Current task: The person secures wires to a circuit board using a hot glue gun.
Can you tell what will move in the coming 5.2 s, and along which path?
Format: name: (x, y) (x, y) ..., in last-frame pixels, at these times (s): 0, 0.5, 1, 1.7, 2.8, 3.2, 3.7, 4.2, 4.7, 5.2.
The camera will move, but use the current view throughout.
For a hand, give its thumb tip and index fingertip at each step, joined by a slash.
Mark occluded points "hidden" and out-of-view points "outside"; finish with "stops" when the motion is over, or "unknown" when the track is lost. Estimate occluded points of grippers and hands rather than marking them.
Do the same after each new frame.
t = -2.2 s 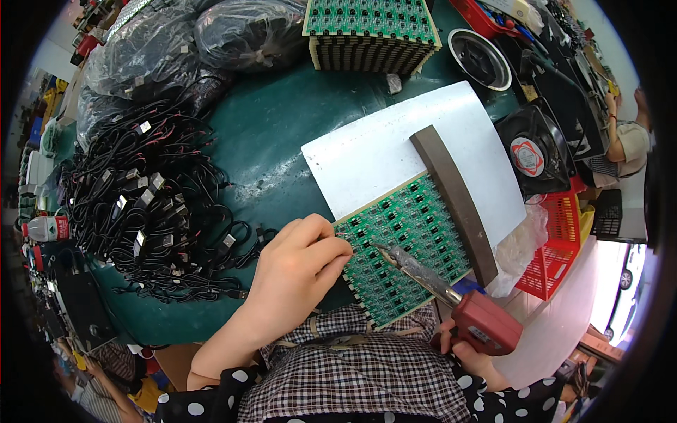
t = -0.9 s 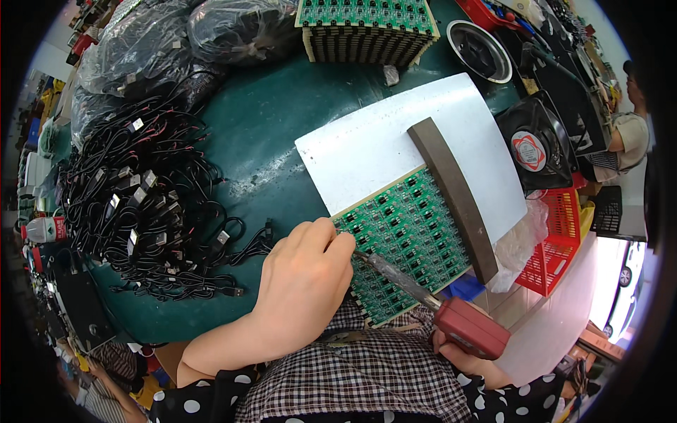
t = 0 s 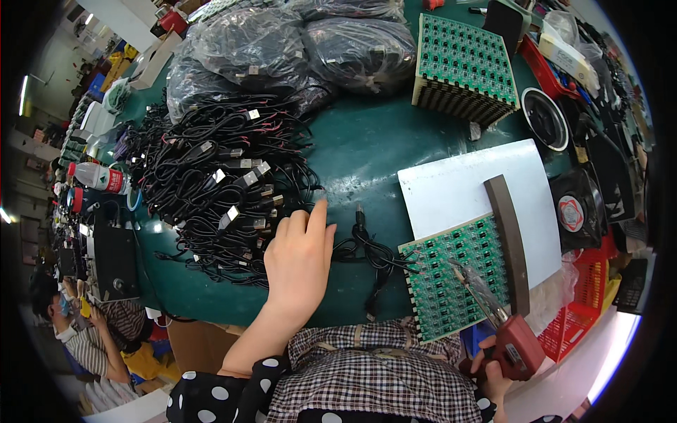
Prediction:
red soldering gun: (511, 333) (511, 335) (514, 331) (517, 331) (497, 314) (489, 327) (507, 310) (492, 302) stops
black USB cable: hidden (306, 282) (303, 287) (311, 279) (413, 344) (417, 342) (416, 352) (423, 350) stops
left hand: (325, 230)/(322, 212) (312, 241)/(313, 212) (296, 272)/(293, 254) (309, 309)/(314, 308) (430, 350)/(436, 338) (432, 345)/(432, 337) (430, 336)/(431, 337) (433, 336)/(435, 334) (430, 332)/(430, 334) (432, 336)/(430, 339)
right hand: (492, 365)/(496, 337) (489, 366)/(502, 329) (498, 362)/(507, 328) (499, 361)/(506, 329) (442, 346)/(481, 301) (448, 341)/(484, 316) (451, 340)/(497, 289) (444, 336)/(489, 285) (437, 339)/(484, 285) (449, 333)/(493, 288)

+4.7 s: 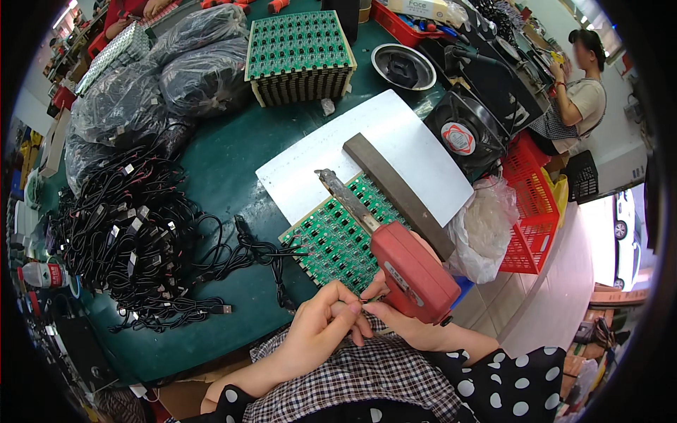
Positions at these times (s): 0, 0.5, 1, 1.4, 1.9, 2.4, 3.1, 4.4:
red soldering gun: (402, 255) (402, 257) (400, 253) (397, 254) (405, 258) (441, 266) (437, 302) (449, 296)
black USB cable: (353, 319) (351, 324) (350, 327) (336, 328) (335, 325) (298, 285) (308, 284) (314, 264)
left hand: (354, 306)/(356, 308) (358, 309)/(359, 312) (364, 315)/(371, 319) (360, 320)/(358, 318) (364, 321)/(362, 315) (311, 274)/(307, 273) (308, 271)/(307, 265) (307, 270)/(306, 263)
right hand: (367, 309)/(390, 241) (374, 300)/(397, 240) (374, 311)/(377, 265) (376, 304)/(398, 233) (373, 312)/(391, 241) (411, 315)/(415, 262) (425, 336)/(423, 290) (437, 334)/(430, 294)

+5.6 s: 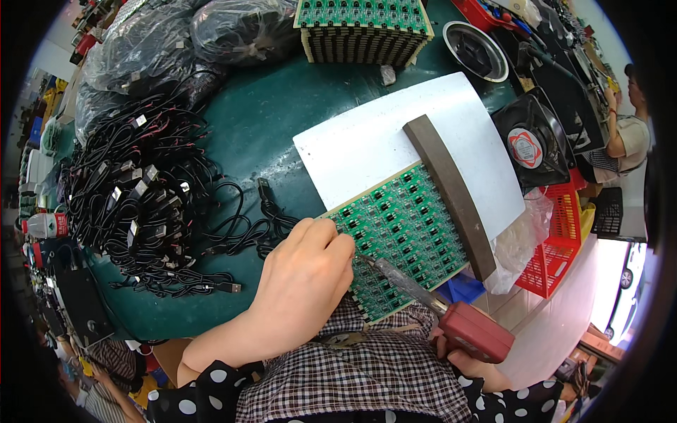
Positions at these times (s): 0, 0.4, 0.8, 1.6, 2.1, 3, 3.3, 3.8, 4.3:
red soldering gun: (459, 323) (455, 320) (465, 321) (454, 317) (461, 317) (498, 294) (495, 294) (500, 292) (499, 291)
left hand: (342, 263)/(343, 257) (344, 263)/(342, 258) (344, 263)/(342, 258) (347, 258)/(348, 240) (346, 258)/(357, 219) (312, 262)/(305, 243) (242, 258)/(231, 222) (248, 257)/(250, 227) (249, 268)/(242, 253)
right hand: (436, 358)/(438, 317) (436, 356)/(441, 314) (442, 356)/(442, 329) (432, 355)/(440, 311) (438, 353)/(438, 321) (491, 332)/(488, 291) (485, 335)/(483, 293) (489, 331)/(490, 293) (488, 330)/(495, 288)

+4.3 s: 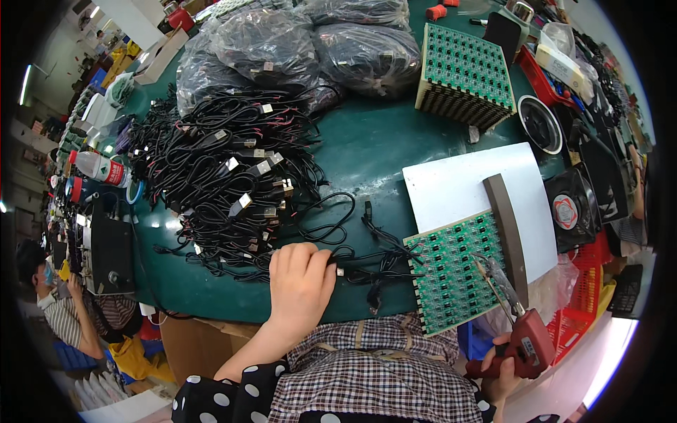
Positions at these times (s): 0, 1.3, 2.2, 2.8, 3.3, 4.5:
red soldering gun: (526, 329) (526, 326) (524, 326) (526, 325) (528, 325) (548, 300)
black USB cable: (330, 217) (332, 212) (338, 218) (316, 206) (301, 227) (465, 335)
black USB cable: hidden (308, 185) (315, 184) (326, 186) (380, 189) (380, 189)
left hand: (325, 269)/(325, 254) (311, 240)/(315, 202) (325, 246)/(334, 202) (313, 216)/(312, 195) (303, 213)/(322, 211) (476, 351)/(455, 377)
right hand: (512, 359)/(521, 328) (511, 356)/(516, 329) (509, 356)/(517, 327) (512, 355)/(520, 325) (515, 353)/(519, 325) (494, 324)/(515, 300)

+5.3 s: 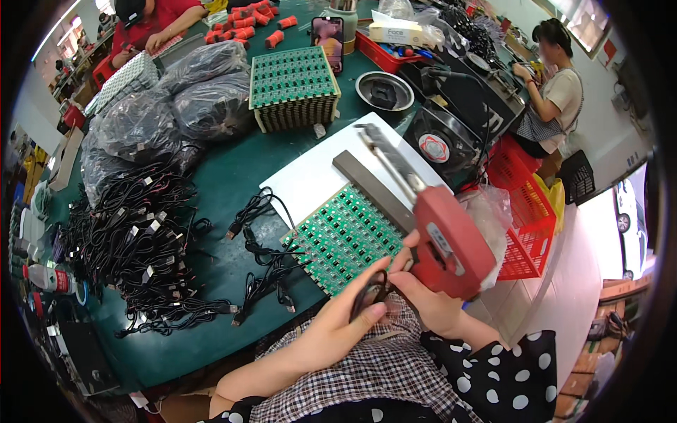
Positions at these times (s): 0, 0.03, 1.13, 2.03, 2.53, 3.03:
red soldering gun: (442, 222) (437, 221) (367, 261) (531, 193) (382, 246) (404, 228)
black USB cable: (370, 293) (368, 290) (331, 254) (310, 244) (319, 250) (304, 228)
left hand: (377, 299)/(382, 264) (379, 299)/(386, 272) (335, 252)/(362, 253) (294, 221)/(315, 244) (306, 223)/(327, 243) (302, 220)/(315, 248)
right hand: (388, 278)/(405, 240) (386, 276)/(404, 234) (356, 292)/(394, 242) (491, 258)/(516, 183) (337, 289)/(379, 244) (356, 283)/(426, 216)

